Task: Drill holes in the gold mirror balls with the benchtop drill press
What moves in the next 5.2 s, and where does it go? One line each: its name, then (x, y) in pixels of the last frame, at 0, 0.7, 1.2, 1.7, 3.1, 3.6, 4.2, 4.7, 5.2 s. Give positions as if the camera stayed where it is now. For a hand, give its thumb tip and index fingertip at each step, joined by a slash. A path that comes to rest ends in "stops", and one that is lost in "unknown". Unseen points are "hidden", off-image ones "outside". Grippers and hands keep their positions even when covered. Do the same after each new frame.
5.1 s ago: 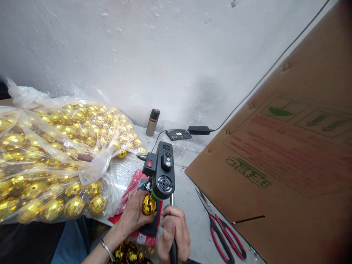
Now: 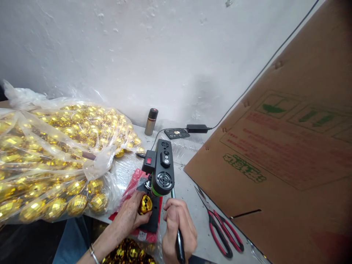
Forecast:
gold mirror ball: (119, 153) (119, 153) (119, 153) (119, 153) hidden hidden (128, 169) (138, 201) (142, 199)
drill press lever with black grip: (179, 242) (174, 243) (173, 241) (173, 243) (175, 233) (178, 233) (182, 234) (185, 234) (183, 237)
left hand: (147, 211)/(148, 198) (152, 210)/(151, 198) (152, 211)/(151, 199) (152, 209)/(150, 199) (111, 210)/(115, 198) unknown
right hand: (172, 208)/(162, 220) (171, 214)/(160, 224) (170, 215)/(158, 225) (169, 216)/(159, 222) (171, 208)/(160, 223) unknown

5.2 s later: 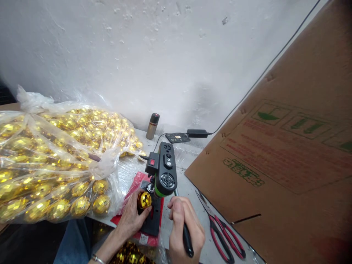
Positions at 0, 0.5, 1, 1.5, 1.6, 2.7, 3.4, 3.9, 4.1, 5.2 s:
gold mirror ball: (145, 200) (148, 201) (151, 208) (143, 197) (143, 197) (151, 205) (151, 205) (150, 206) (150, 206) (144, 232)
drill press lever with black grip: (186, 236) (186, 238) (185, 238) (185, 238) (185, 238) (182, 240) (176, 240) (175, 243) (174, 244) (182, 230)
left hand: (148, 205)/(144, 192) (149, 210)/(148, 193) (149, 216)/(151, 197) (146, 204)/(144, 188) (144, 204)/(144, 187) (153, 214)/(153, 201) (152, 215)/(152, 200) (152, 214)/(152, 201) (153, 214)/(152, 201) (143, 220)/(143, 196)
right hand: (177, 204)/(167, 213) (177, 206)/(166, 214) (177, 206)/(167, 216) (177, 206)/(165, 216) (176, 206)/(165, 216) (174, 210)/(164, 221) (174, 216)/(162, 227) (170, 217)/(160, 224) (170, 217)/(161, 224) (177, 201)/(168, 213)

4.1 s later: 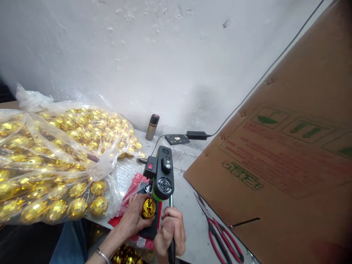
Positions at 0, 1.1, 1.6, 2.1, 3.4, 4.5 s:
gold mirror ball: (148, 208) (143, 231) hidden hidden hidden hidden
gold mirror ball: (141, 157) (141, 157) (139, 165) (137, 175) (148, 208) (149, 207)
drill press lever with black grip: (172, 247) (180, 233) hidden hidden (179, 245) (173, 241)
left hand: (151, 216)/(150, 202) (141, 222)/(141, 198) unknown
right hand: (168, 220)/(159, 227) (176, 204)/(166, 216) unknown

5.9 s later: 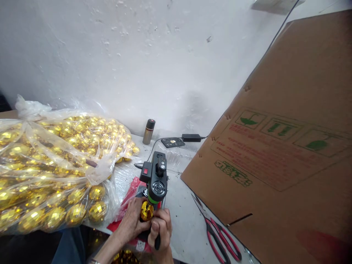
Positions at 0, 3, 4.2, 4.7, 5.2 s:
gold mirror ball: hidden hidden hidden outside (140, 261)
clear plastic bag of gold balls: (59, 166) (58, 156) (71, 165) stops
drill press lever with black grip: (158, 234) hidden (178, 225) stops
right hand: (159, 224)/(152, 226) (103, 135)/(110, 131) unknown

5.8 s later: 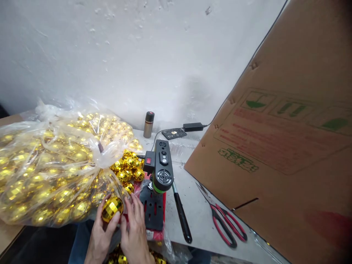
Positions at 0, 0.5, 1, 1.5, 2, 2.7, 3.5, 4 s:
gold mirror ball: (112, 210) (114, 210) (145, 221) (143, 199) (148, 206) (151, 204) stops
drill press lever with black grip: (183, 218) (183, 218) (183, 218) (183, 218) (183, 218) (183, 223) (175, 227) (175, 227)
left hand: (118, 209)/(110, 197) (115, 207)/(114, 195) (146, 223)/(145, 209) (148, 198)/(143, 193) (150, 212)/(148, 198) (153, 209)/(153, 195) (154, 211)/(153, 200) (154, 212)/(153, 201)
right hand: (122, 218)/(122, 199) (129, 219)/(126, 202) (149, 234)/(155, 216) (162, 235)/(155, 228) (169, 242)/(162, 235) (167, 227)/(169, 204) (174, 219)/(164, 228) (175, 219)/(163, 228)

